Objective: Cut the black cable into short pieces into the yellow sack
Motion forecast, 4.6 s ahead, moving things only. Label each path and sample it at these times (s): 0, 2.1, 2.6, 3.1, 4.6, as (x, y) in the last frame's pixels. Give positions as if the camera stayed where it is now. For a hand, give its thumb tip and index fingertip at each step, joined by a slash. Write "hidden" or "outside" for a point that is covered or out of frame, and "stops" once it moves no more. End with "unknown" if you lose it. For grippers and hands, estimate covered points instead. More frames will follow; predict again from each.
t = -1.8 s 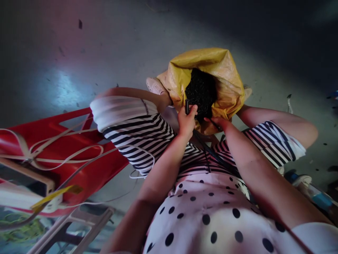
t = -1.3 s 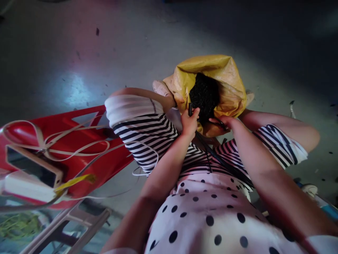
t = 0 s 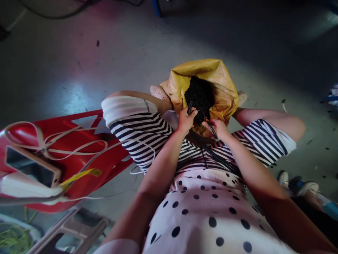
left hand: (198, 111)/(196, 110) (197, 111)/(193, 109) (197, 111)/(195, 111) (194, 97)/(198, 108) (205, 107)/(199, 107)

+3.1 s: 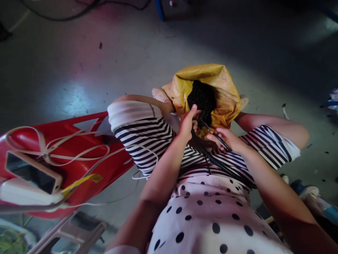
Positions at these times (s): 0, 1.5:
left hand: (197, 102)/(200, 112) (208, 112)/(201, 112)
right hand: (203, 136)/(212, 140) (203, 126)/(208, 131)

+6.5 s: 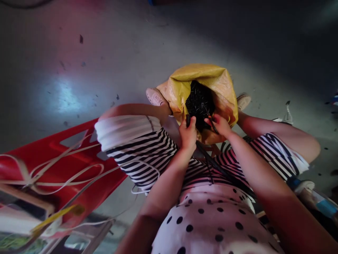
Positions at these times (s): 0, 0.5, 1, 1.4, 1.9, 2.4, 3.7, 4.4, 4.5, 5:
scissors: (211, 122) (214, 137) (213, 137) (213, 138) (212, 136) (213, 139) (204, 103) (208, 106) (213, 117) (216, 136)
right hand: (202, 119)/(209, 122) (204, 137)/(214, 137) (202, 138)/(212, 136) (203, 138)/(212, 137) (202, 138)/(213, 139) (202, 135)/(210, 138) (202, 103)/(206, 106) (202, 109)/(210, 111) (205, 119)/(214, 120) (207, 141)/(216, 137)

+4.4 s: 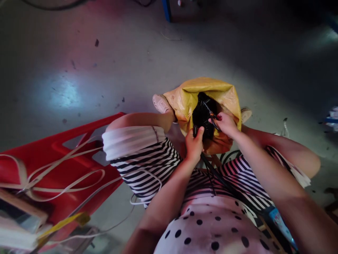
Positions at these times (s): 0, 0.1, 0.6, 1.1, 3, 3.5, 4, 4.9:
black cable: (210, 168) (210, 167) (211, 180) (211, 181) (209, 174) (208, 167) (209, 169) (212, 173)
scissors: (213, 118) (218, 129) (220, 148) (222, 156) (218, 153) (215, 148) (203, 117) (221, 141)
left hand: (203, 123)/(201, 134) (203, 122)/(201, 132) (214, 128)/(208, 138) (214, 134)/(206, 139) (209, 134)/(206, 137) (208, 130)/(201, 135) unknown
right hand: (207, 120)/(214, 122) (210, 130)/(218, 132) (212, 153)/(220, 149) (212, 159)/(220, 152) (208, 153)/(216, 152) (206, 143)/(212, 146) (200, 117)/(209, 113) (213, 143)/(223, 143)

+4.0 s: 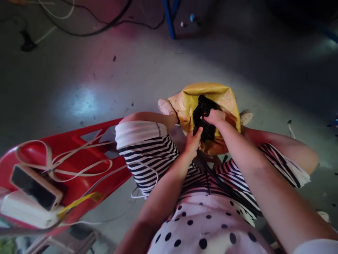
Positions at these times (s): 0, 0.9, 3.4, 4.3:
scissors: (204, 119) (220, 137) (211, 123) (212, 117)
right hand: (201, 118)/(210, 115) (211, 138)/(222, 140) (206, 125)/(215, 124) (205, 120)/(214, 122)

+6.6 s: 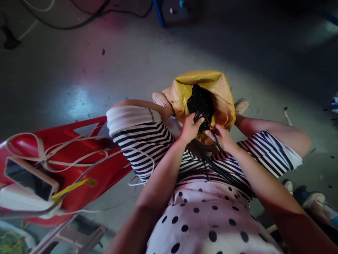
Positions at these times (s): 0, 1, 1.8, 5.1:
black cable: (205, 157) (204, 156) (200, 153) (201, 163)
scissors: (212, 132) (205, 105) hidden hidden
left hand: (205, 118)/(203, 118) (202, 118)/(196, 125) (201, 116)/(195, 126) (199, 126)/(193, 136)
right hand: (202, 131)/(213, 134) (201, 107)/(210, 100) unknown

